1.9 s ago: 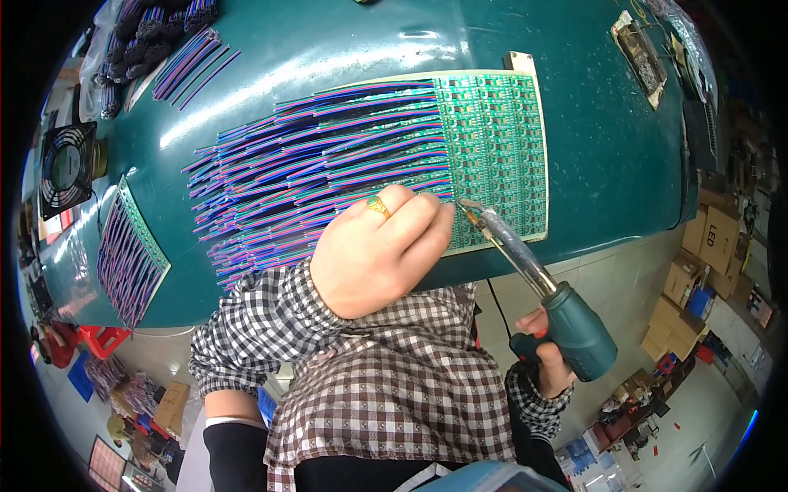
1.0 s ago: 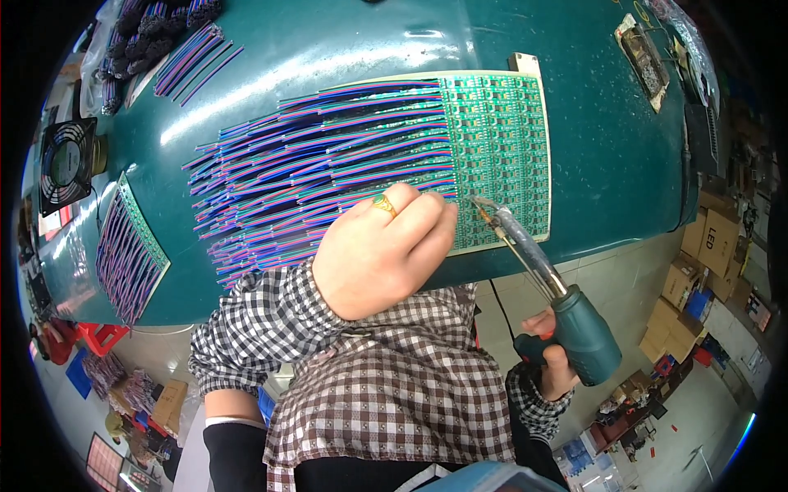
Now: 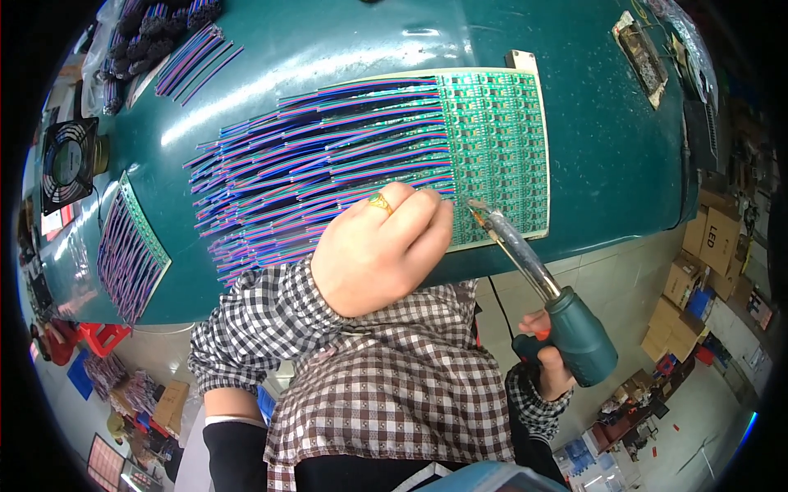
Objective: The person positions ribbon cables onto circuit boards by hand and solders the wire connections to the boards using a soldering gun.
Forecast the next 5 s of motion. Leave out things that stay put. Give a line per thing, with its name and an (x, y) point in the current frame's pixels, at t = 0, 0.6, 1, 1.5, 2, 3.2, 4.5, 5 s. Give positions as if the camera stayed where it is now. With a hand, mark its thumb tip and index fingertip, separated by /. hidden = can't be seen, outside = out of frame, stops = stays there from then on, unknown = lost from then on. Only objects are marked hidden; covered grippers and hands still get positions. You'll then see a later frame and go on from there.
right hand: (532, 359)/(554, 301) (522, 358)/(545, 308) (518, 356)/(543, 308) (532, 360)/(551, 307) (527, 360)/(548, 307) (530, 360)/(554, 304) (511, 359)/(537, 312) (509, 359)/(538, 310)

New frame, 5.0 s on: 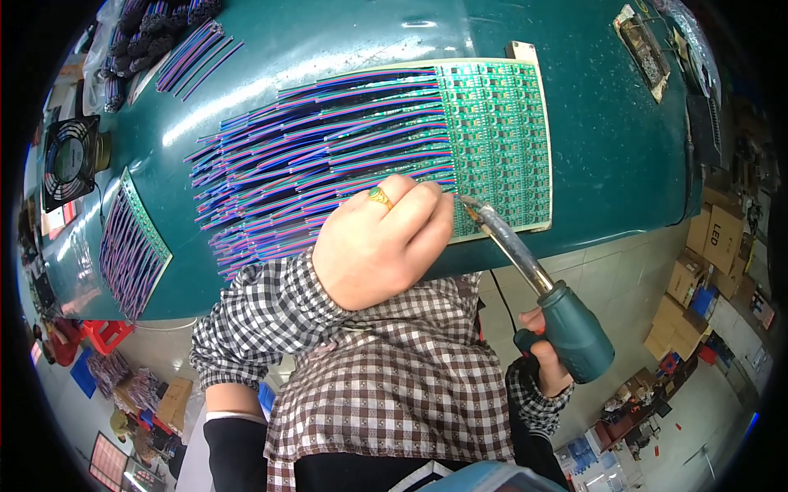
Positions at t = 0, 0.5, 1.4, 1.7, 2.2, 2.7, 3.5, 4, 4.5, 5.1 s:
green soldering gun: (563, 312) (589, 309) (659, 197) (661, 194) (665, 201) (667, 228) (612, 313) (591, 320) (571, 323) (565, 319)
multicolored ribbon cable: (447, 191) (445, 194) (397, 235) (397, 235) (397, 235) (397, 235) hidden hidden hidden hidden
small bunch of multicolored ribbon cables: hidden hidden hidden hidden (199, 46) (362, 203) (444, 195) stops
left hand: (424, 233)/(443, 200) (415, 238)/(442, 200) (196, 111)/(197, 94) (215, 78)/(206, 73) (200, 58)/(200, 45) (307, 223)/(334, 188) (420, 239)/(449, 202) (420, 238)/(446, 205) stops
right hand: (514, 354)/(543, 304) (568, 355)/(562, 295) (668, 221)/(638, 192) (671, 219)/(640, 192) (675, 218)/(646, 192) (675, 251)/(646, 217) (597, 358)/(592, 293) (568, 361)/(565, 300) (537, 360)/(547, 317) (519, 358)/(544, 311)

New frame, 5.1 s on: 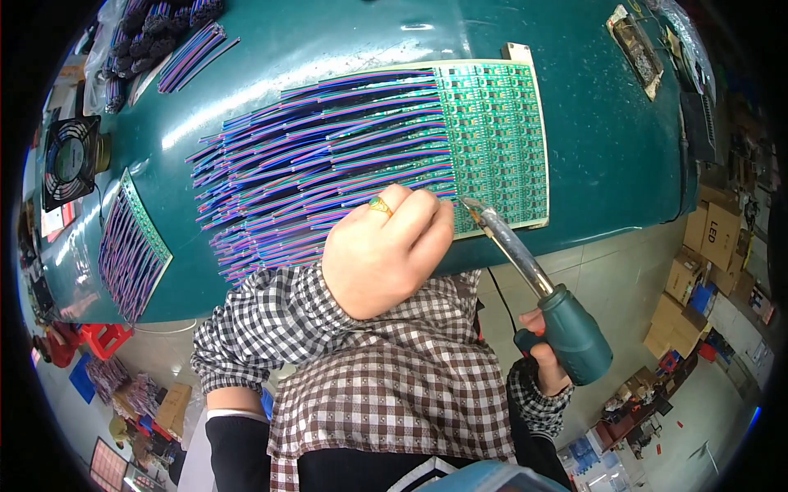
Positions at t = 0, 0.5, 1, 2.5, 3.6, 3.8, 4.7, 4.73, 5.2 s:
green soldering gun: (561, 315) (558, 313) (563, 316) (686, 257) (584, 313) (572, 313) (559, 311) stops
small bunch of multicolored ribbon cables: (446, 197) (445, 197) (445, 196) (428, 191) (442, 196) stops
right hand: (518, 355)/(540, 308) (510, 352)/(535, 313) (513, 355)/(539, 310) (675, 277)/(671, 237) (568, 347)/(560, 300) (548, 350)/(541, 312) (514, 348)/(537, 306) stops

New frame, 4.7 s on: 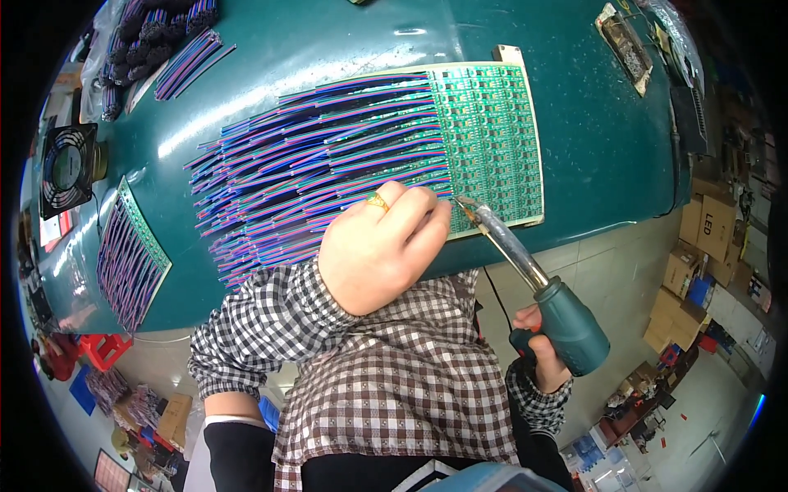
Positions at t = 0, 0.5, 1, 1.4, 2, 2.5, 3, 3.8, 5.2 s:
right hand: (515, 346)/(537, 303) (515, 350)/(539, 304) (530, 356)/(556, 300) (536, 353)/(556, 295) (536, 352)/(553, 299) (518, 356)/(538, 309) (510, 355)/(534, 313) (532, 353)/(545, 306) (522, 360)/(540, 312)

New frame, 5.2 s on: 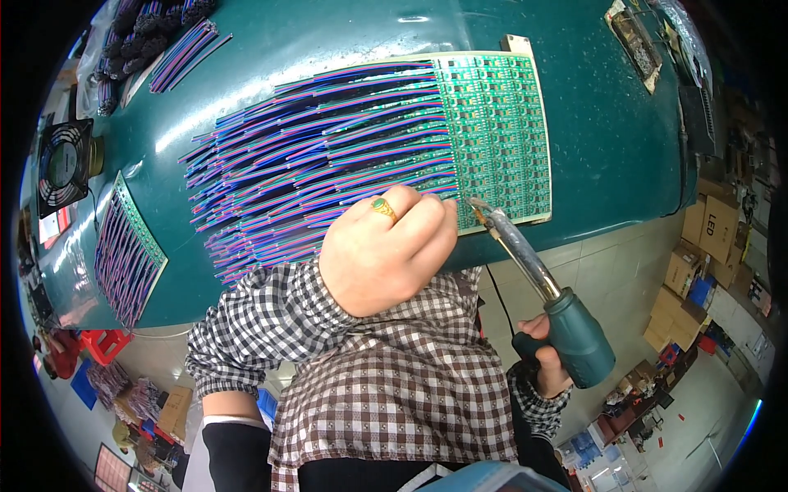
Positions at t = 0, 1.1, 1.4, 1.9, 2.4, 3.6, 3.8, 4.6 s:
left hand: (421, 241)/(446, 205) (423, 239)/(444, 209) (423, 238)/(444, 209) (422, 240)/(445, 209) (424, 243)/(447, 210) (424, 227)/(445, 206) (423, 225)/(445, 206) (428, 243)/(443, 208)

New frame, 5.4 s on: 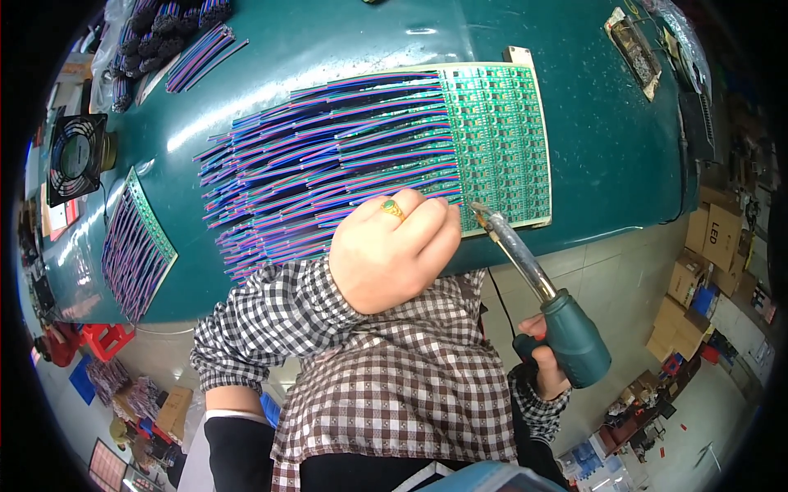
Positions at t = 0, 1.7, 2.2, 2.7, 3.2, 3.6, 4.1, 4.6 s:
green soldering gun: (564, 320) (565, 322) (563, 320) (560, 321) (572, 319) (618, 283) (643, 215) (647, 211)
small bunch of multicolored ribbon cables: (453, 202) (453, 202) (454, 202) (455, 205) (454, 201) (454, 200) (408, 225) (408, 225)
multicolored ribbon cable: (217, 64) (217, 64) (217, 64) (217, 64) (217, 64) (217, 64) (217, 64) (247, 64)
left hand: (435, 238)/(450, 211) (428, 237)/(449, 209) (433, 243)/(451, 210) (435, 243)/(451, 213) (434, 242)/(449, 212) (436, 242)/(451, 212) (234, 99)/(235, 74) (243, 68)/(234, 69)
right hand: (519, 356)/(545, 312) (520, 358)/(543, 314) (517, 358)/(542, 315) (516, 357)/(538, 318) (540, 356)/(554, 313) (613, 322)/(592, 269) (657, 240)/(621, 215) (658, 233)/(624, 214)

